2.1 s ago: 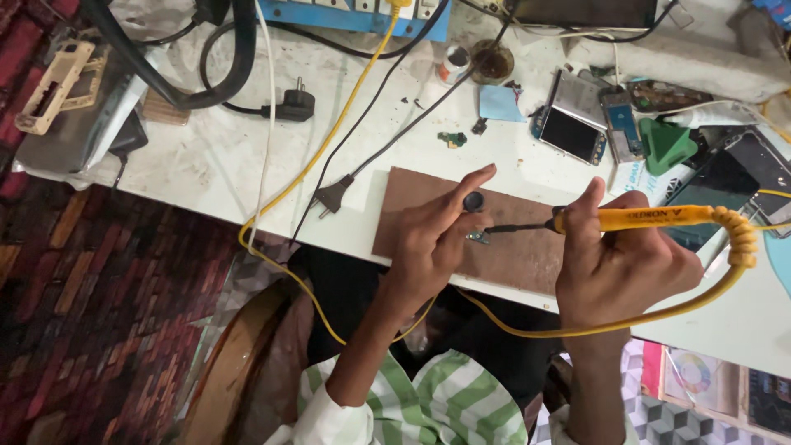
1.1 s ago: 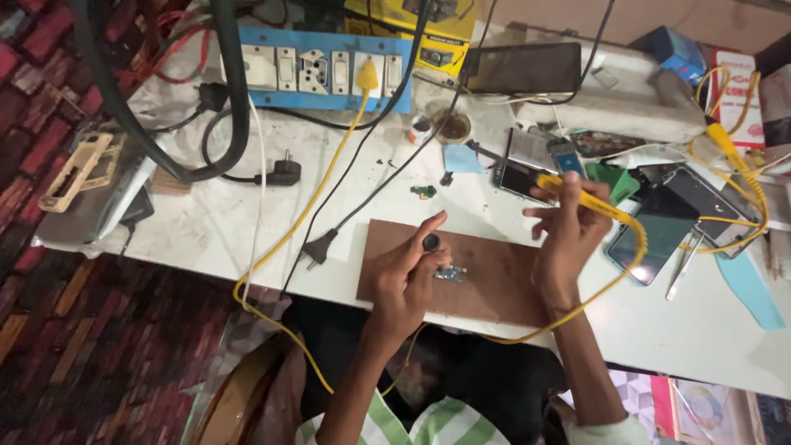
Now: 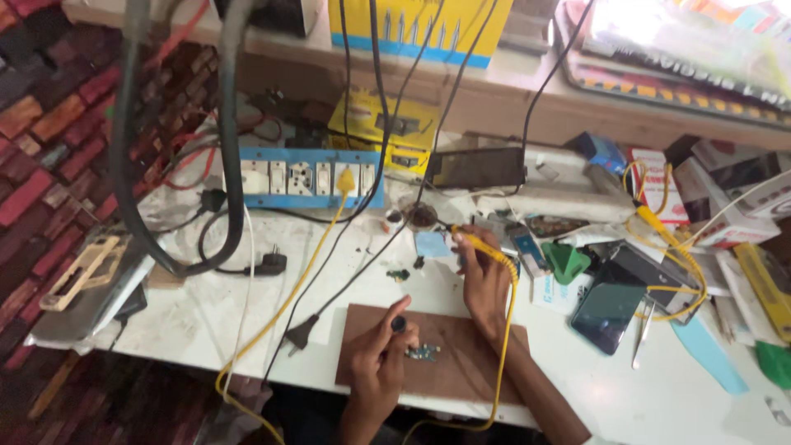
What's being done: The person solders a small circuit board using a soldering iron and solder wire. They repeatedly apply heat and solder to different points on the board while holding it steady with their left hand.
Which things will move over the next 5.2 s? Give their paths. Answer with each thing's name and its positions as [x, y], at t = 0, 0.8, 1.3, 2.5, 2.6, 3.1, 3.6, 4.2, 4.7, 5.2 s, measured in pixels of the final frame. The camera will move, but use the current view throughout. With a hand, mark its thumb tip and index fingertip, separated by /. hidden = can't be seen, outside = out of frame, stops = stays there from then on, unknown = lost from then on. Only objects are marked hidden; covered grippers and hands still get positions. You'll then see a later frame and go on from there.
yellow soldering iron: [470, 240] [461, 238] [460, 239] [572, 395] [570, 395] [544, 368] [533, 360] [533, 359] [526, 349] [508, 341]
right hand: [465, 237]/[463, 232] [455, 239]/[457, 231] [455, 239]/[455, 230] [594, 400]/[580, 379] [590, 391]/[574, 384] [556, 356]/[540, 364] [552, 347]/[530, 366] [547, 347]/[533, 363] [533, 334]/[521, 354] [496, 319]/[491, 343]

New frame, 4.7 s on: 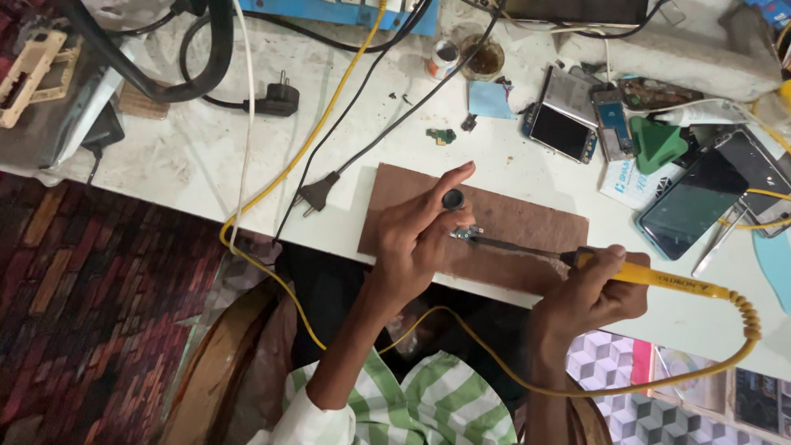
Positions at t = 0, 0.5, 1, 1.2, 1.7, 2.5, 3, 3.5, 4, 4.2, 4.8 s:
yellow soldering iron: [603, 265] [600, 261] [581, 242] [572, 240] [565, 233] [554, 245] [558, 238] [582, 221] [584, 246] [585, 232] [641, 195]
right hand: [620, 249]/[592, 268] [595, 232]/[570, 257] [568, 214]/[559, 242] [549, 213]/[552, 239] [539, 210]/[543, 231] [519, 236]/[532, 239] [528, 222]/[537, 228] [554, 202]/[557, 223] [556, 218]/[560, 239] [562, 207]/[567, 240] [629, 183]/[655, 184]

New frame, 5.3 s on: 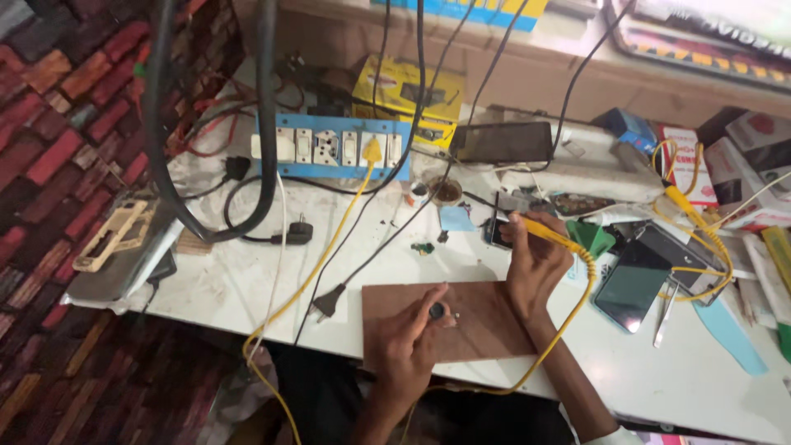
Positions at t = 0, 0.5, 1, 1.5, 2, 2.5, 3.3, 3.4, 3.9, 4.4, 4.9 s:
yellow soldering iron: [524, 224] [525, 211] [544, 233] [509, 217] [507, 214] [502, 211] [498, 212] [499, 211] [566, 254] [562, 311] [555, 311]
black precision screwdriver: [436, 313] [429, 305] [420, 284] [417, 283] [398, 277] [443, 309] [400, 292] [402, 290] [403, 292] [415, 291] [416, 291]
left hand: [436, 317]/[441, 284] [431, 308]/[445, 296] [417, 280]/[431, 269] [415, 278]/[425, 268] [390, 268]/[404, 258] [446, 311]/[456, 305] [387, 281]/[402, 273] [389, 278]/[404, 271] [397, 284]/[411, 278] [415, 290]/[428, 285] [416, 291]/[429, 285]
right hand: [515, 218]/[526, 217] [518, 204]/[522, 204] [535, 225]/[537, 220] [494, 217]/[501, 209] [495, 212]/[497, 206] [487, 210]/[494, 209] [484, 209]/[488, 204] [487, 210]/[490, 205] [581, 248]/[567, 248] [585, 291]/[569, 303] [576, 292]/[564, 306]

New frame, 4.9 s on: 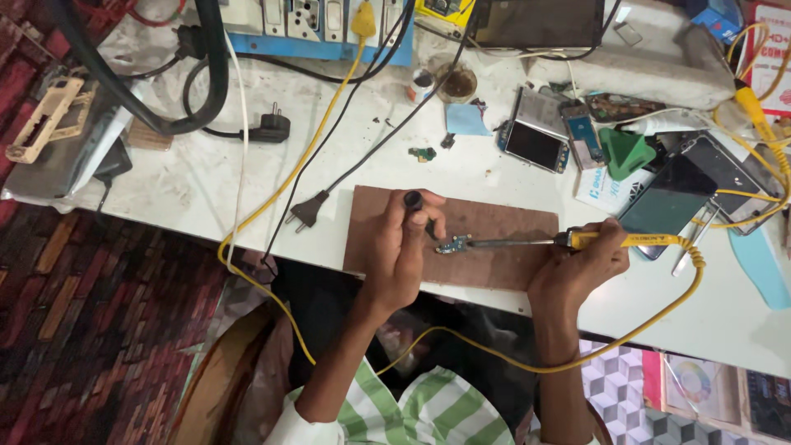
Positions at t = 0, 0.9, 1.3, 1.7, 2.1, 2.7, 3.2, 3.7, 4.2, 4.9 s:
yellow soldering iron: [583, 240] [582, 240] [579, 242] [577, 241] [573, 242] [576, 238] [573, 226] [561, 203] [541, 250] [548, 280]
black precision screwdriver: [419, 210] [434, 216] [425, 212] [423, 212] [426, 212] stops
left hand: [419, 210]/[436, 203] [436, 221]/[453, 214] [425, 213]/[444, 205] [427, 216]/[442, 203] [429, 216]/[441, 204] [423, 223]/[444, 202] [425, 221]/[447, 207] stops
right hand: [615, 220]/[596, 235] [618, 222]/[605, 235] [616, 227]/[605, 236] [610, 224]/[598, 237] [608, 224]/[593, 239] [609, 223]/[593, 238] [588, 196]/[563, 222] [535, 183]/[538, 207] [498, 241]/[522, 240] [526, 257]/[534, 258]

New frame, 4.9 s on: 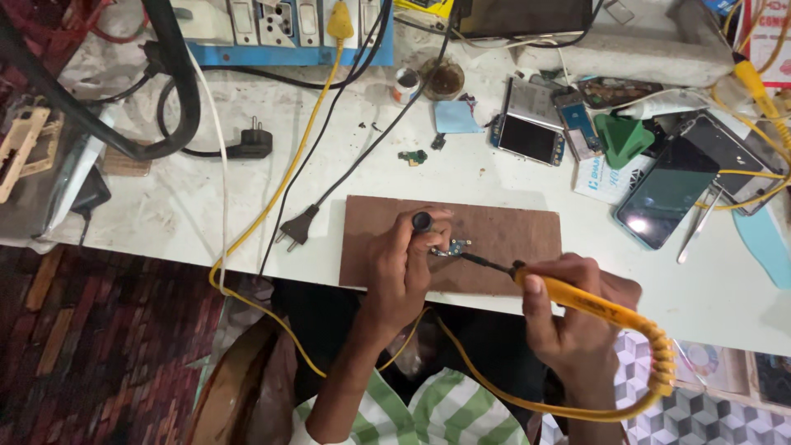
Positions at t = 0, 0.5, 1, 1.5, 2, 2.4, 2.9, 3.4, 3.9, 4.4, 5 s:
yellow soldering iron: [552, 289] [607, 248] [549, 113] [527, 120] [518, 123] [515, 126] [511, 125] [508, 125] [516, 122] [625, 206] [593, 257]
left hand: [424, 229]/[439, 215] [428, 227]/[441, 216] [434, 235]/[454, 219] [433, 244]/[452, 222] [431, 239]/[451, 220] [434, 233]/[449, 218] [434, 235]/[452, 219] [440, 234]/[456, 219] [439, 234]/[450, 231] [435, 228]/[447, 215] [436, 227]/[445, 210]
right hand: [527, 266]/[536, 266] [614, 242]/[616, 237] [545, 112]/[547, 106] [514, 124]/[522, 114] [505, 129]/[513, 112] [502, 131]/[509, 114] [503, 132]/[507, 112] [502, 134]/[505, 116] [510, 129]/[514, 111] [658, 201]/[631, 208] [629, 247]/[604, 258]

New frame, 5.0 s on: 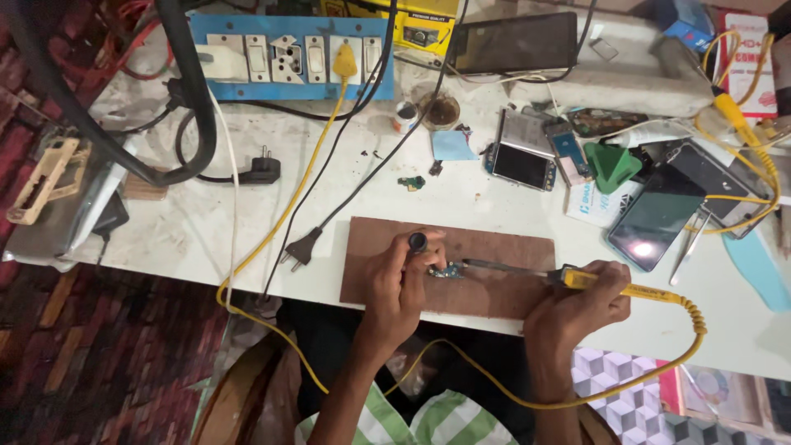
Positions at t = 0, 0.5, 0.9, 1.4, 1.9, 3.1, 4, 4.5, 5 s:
yellow soldering iron: [581, 279] [579, 278] [570, 275] [567, 276] [569, 280] [564, 267] [555, 255] [538, 265] [529, 266]
right hand: [614, 270]/[591, 281] [606, 270]/[584, 280] [602, 266]/[577, 280] [602, 265]/[580, 278] [605, 264]/[577, 276] [592, 242]/[587, 246] [533, 229]/[542, 250] [510, 247]/[523, 256] [501, 254]/[521, 263]

